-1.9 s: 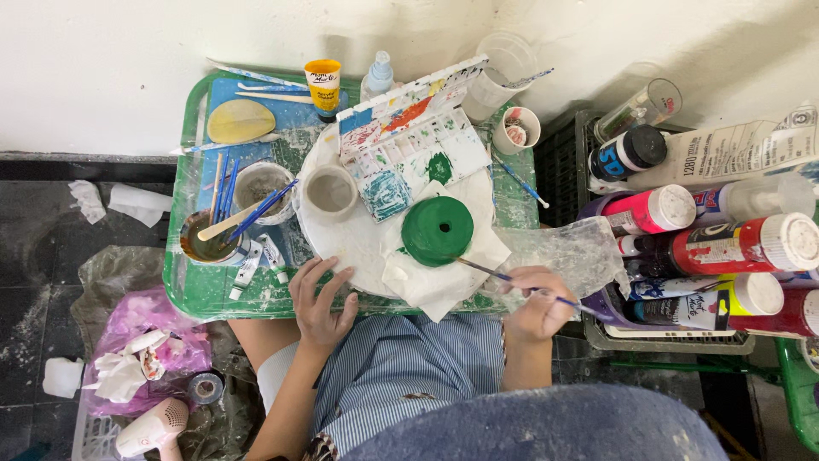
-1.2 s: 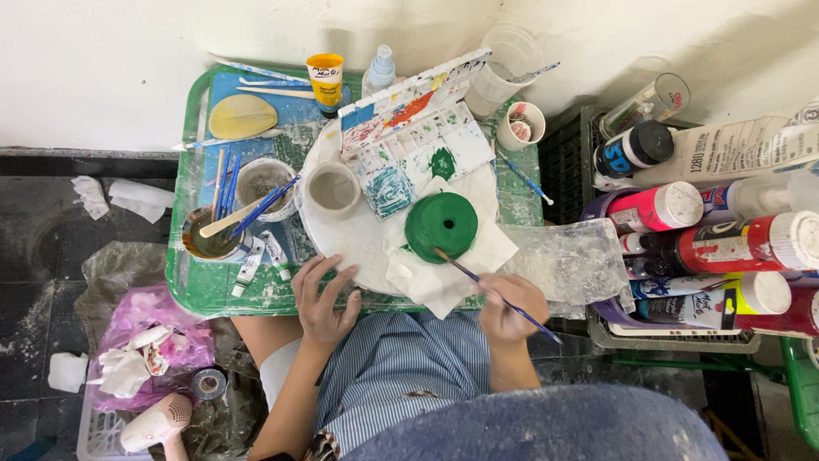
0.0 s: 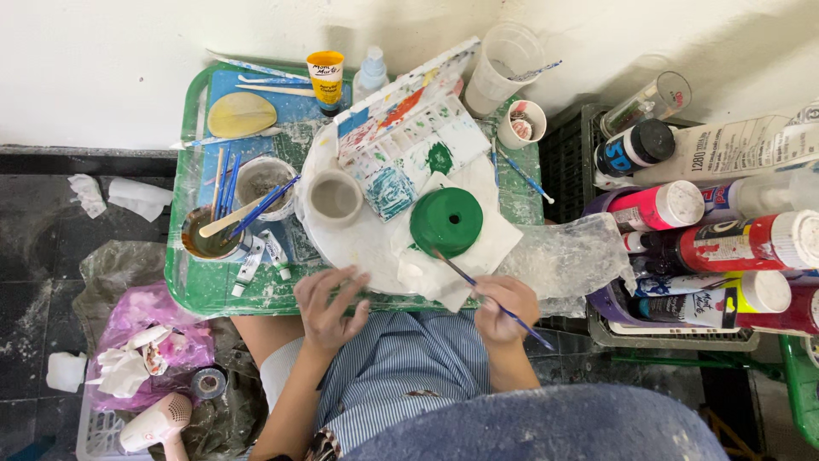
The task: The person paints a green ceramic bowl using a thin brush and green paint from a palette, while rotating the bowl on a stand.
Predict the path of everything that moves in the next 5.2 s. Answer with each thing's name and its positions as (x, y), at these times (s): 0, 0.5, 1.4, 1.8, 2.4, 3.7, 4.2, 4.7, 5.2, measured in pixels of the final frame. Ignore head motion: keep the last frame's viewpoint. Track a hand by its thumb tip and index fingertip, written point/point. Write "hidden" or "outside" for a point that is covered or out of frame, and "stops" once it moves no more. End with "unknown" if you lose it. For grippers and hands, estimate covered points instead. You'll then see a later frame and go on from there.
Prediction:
thin blue-handled paintbrush: (493, 298) (511, 280) (484, 266) (532, 277) (485, 281) (521, 267) (528, 272) (518, 277) (545, 277)
green ceramic bowl: (447, 222) (454, 200) (457, 201) (457, 201) (457, 201) (457, 201) (459, 204) (447, 211) (446, 217)
white folding paint palette: (409, 141) (388, 140) (393, 139) (393, 139) (393, 139) (393, 139) (399, 141) stops
small gray clay pot: (334, 199) (346, 229) (349, 228) (349, 228) (349, 228) (349, 228) (351, 225) (332, 204) (331, 196)
white paper tissue: (457, 265) (462, 242) (465, 243) (465, 243) (465, 243) (465, 243) (466, 247) (458, 256) (453, 262)
left hand: (368, 298)/(365, 277) (387, 302)/(388, 284) (384, 299)/(383, 281) (386, 298)/(385, 280) (387, 299)/(386, 280) (391, 301)/(391, 282) (386, 297)/(384, 280) (362, 285)/(351, 259) (363, 283)/(353, 257)
right hand: (485, 292)/(484, 287) (506, 272)/(497, 267) (492, 270)/(482, 265) (538, 277)/(525, 271) (480, 271)/(477, 269) (528, 265)/(515, 259) (540, 267)/(524, 264) (528, 273)/(520, 273) (548, 276)/(536, 273)

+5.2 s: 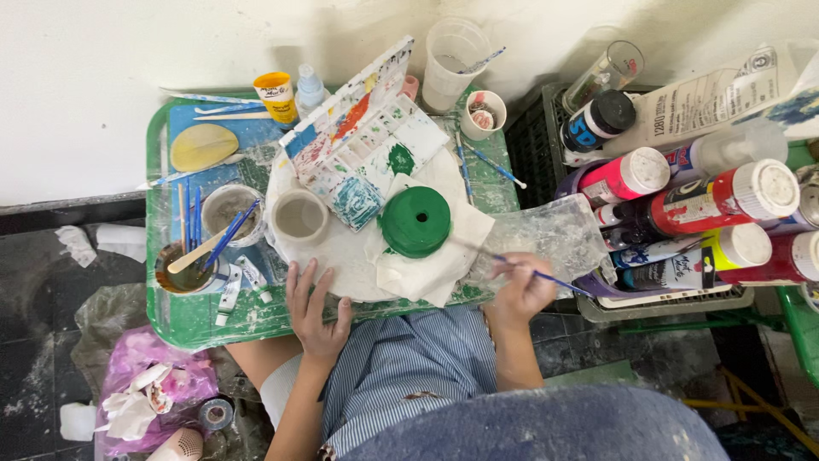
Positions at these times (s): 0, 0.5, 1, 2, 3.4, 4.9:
thin blue-handled paintbrush: (522, 268) (474, 190) (478, 188) (208, 295) (466, 189) (456, 282)
white paper tissue: (427, 265) (418, 280) (417, 278) (417, 278) (414, 283) (424, 267)
left hand: (343, 297)/(330, 273) (352, 300)/(321, 267) (357, 299)/(332, 271) (238, 319)/(195, 310) (343, 301)/(331, 278) (347, 303)/(339, 281)
right hand: (525, 266)/(514, 264) (476, 189)/(471, 184) (471, 182)/(462, 182) (207, 298)/(193, 289) (464, 187)/(452, 186) (452, 275)/(451, 274)

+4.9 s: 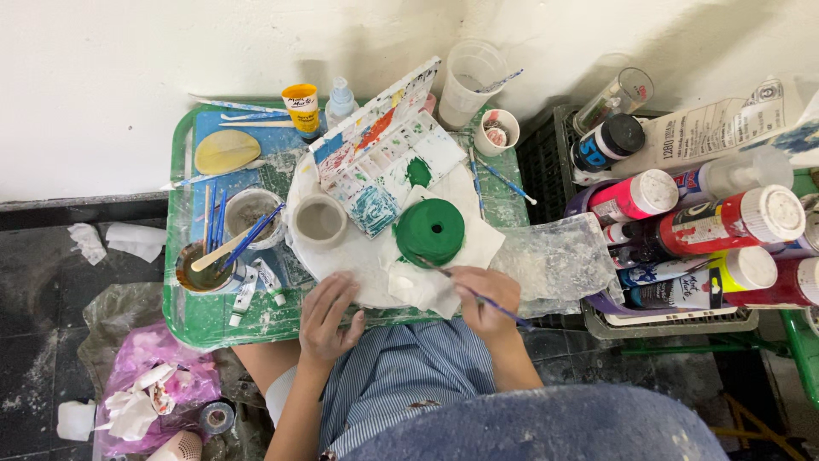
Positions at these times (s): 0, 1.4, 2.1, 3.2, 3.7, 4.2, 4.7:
thin blue-handled paintbrush: (470, 289) (520, 272) (505, 290) (487, 291) (490, 291) (506, 289) (509, 291)
small gray clay pot: (317, 220) (322, 235) stops
white paper tissue: (438, 274) (445, 267) (449, 262) stops
left hand: (360, 307)/(353, 284) (331, 296)/(322, 281) (330, 295)/(325, 281) (333, 296)/(331, 285) (333, 296)/(332, 285) (334, 297)/(334, 286) (334, 295)/(329, 281)
right hand: (466, 283)/(465, 281) (519, 269)/(505, 268) (501, 284)/(492, 277) (483, 289)/(479, 288) (489, 289)/(482, 286) (490, 276)/(480, 271) (500, 279)/(493, 276)

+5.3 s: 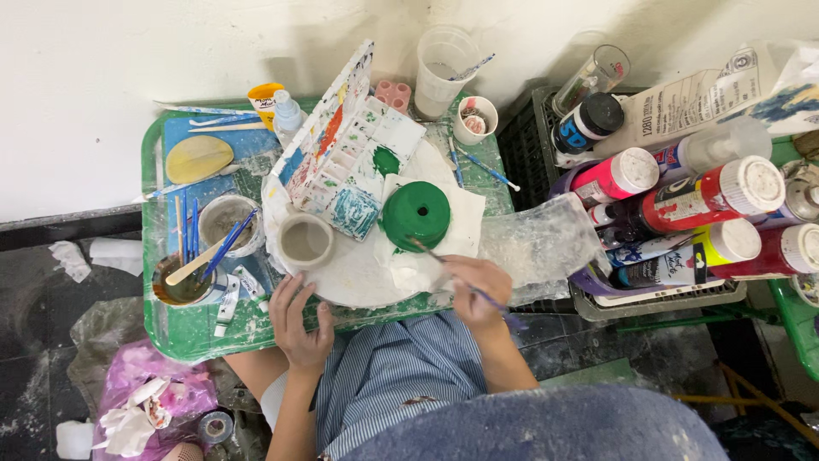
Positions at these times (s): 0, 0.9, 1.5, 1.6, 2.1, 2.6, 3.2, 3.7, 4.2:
thin blue-handled paintbrush: (461, 278) (436, 163) (474, 189) (503, 227) (482, 280) (473, 275) (493, 262) (514, 257) (506, 257)
left hand: (321, 302)/(311, 286) (321, 306)/(313, 289) (321, 303)/(313, 287) (320, 302)/(312, 287) (317, 302)/(310, 287) (318, 301)/(311, 286) (317, 301)/(305, 281) (319, 302)/(301, 279) (321, 298)/(295, 271)
right hand: (459, 276)/(454, 272) (416, 162)/(406, 162) (481, 185)/(474, 183) (508, 223)/(500, 221) (468, 272)/(466, 268) (464, 267)/(460, 265) (500, 258)/(490, 258) (528, 253)/(515, 254) (513, 253)/(500, 254)

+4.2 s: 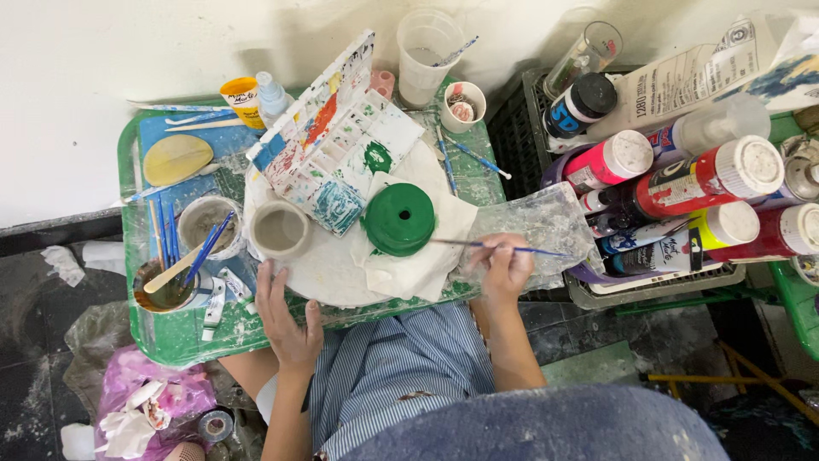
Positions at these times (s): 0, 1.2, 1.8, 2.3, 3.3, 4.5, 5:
thin blue-handled paintbrush: (499, 247) (516, 299) (519, 287) (473, 315) (444, 207) (416, 255) (406, 246)
green ceramic bowl: (399, 219) (400, 218) (400, 223) (398, 225) (404, 190) (402, 185) (400, 183)
white folding paint palette: (339, 151) (340, 150) (348, 147) (343, 150) (321, 157) (315, 164) (315, 163)
small gray clay pot: (279, 229) (278, 230) (277, 221) (276, 225) (318, 262) (334, 267) (336, 266)
white paper tissue: (413, 265) (416, 266) (415, 269) (413, 273) (417, 236) (422, 219) (428, 217)
left hand: (310, 297)/(282, 271) (312, 296)/(282, 270) (304, 297)/(280, 272) (303, 299)/(280, 276) (305, 303)/(282, 286) (315, 310)/(300, 285) (316, 313)/(303, 286)
right hand: (506, 243)/(494, 245) (493, 279)/(488, 273) (498, 272)/(484, 271) (483, 304)/(475, 302) (445, 204)/(432, 200) (403, 254)/(402, 245) (409, 266)/(405, 248)

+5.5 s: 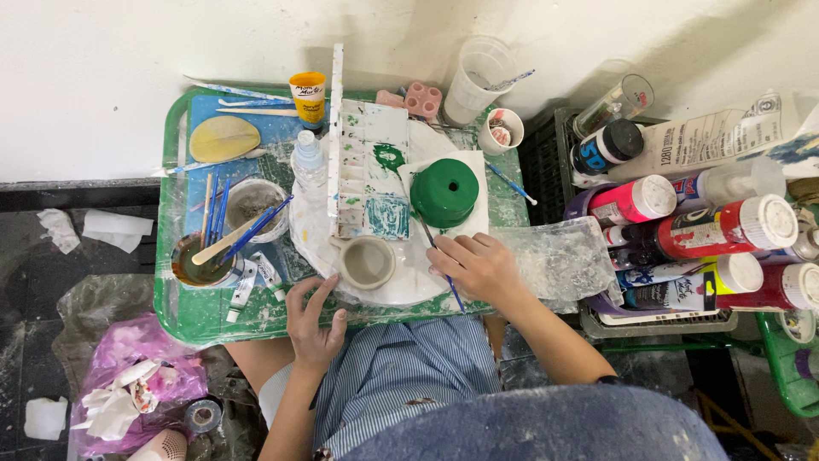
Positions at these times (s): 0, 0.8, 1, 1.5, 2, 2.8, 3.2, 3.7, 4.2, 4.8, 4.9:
thin blue-handled paintbrush: (439, 260) (521, 279) (513, 279) (521, 287) (499, 309) (522, 286) (527, 279) (503, 276) (529, 282) (498, 248) (495, 234)
green ceramic bowl: (444, 192) (447, 201) (448, 210) (444, 217) (430, 238) stops
white folding paint palette: (367, 161) (372, 157) (378, 158) (383, 151) (400, 158) stops
small gray clay pot: (366, 262) (351, 254) (342, 249) (328, 227) (321, 202) (327, 207) stops
white paper tissue: (466, 228) (456, 242) (453, 252) (450, 262) (433, 284) stops
left hand: (344, 305)/(332, 279) (330, 299)/(309, 272) (322, 315)/(304, 293) (364, 310)/(368, 294) (371, 311)/(370, 294) (375, 311)/(376, 293) (375, 312)/(376, 293) (374, 312)/(375, 293) (375, 312)/(377, 293) (298, 329)/(306, 314) (273, 320)/(275, 308)
right hand: (433, 273)/(436, 254) (515, 277)/(518, 274) (502, 274)/(511, 273) (526, 286)/(516, 279) (505, 301)/(488, 297) (523, 284)/(506, 281) (517, 273)/(521, 275) (498, 266)/(499, 267) (522, 274)/(521, 274) (496, 246)/(506, 239) (502, 234)/(507, 226)

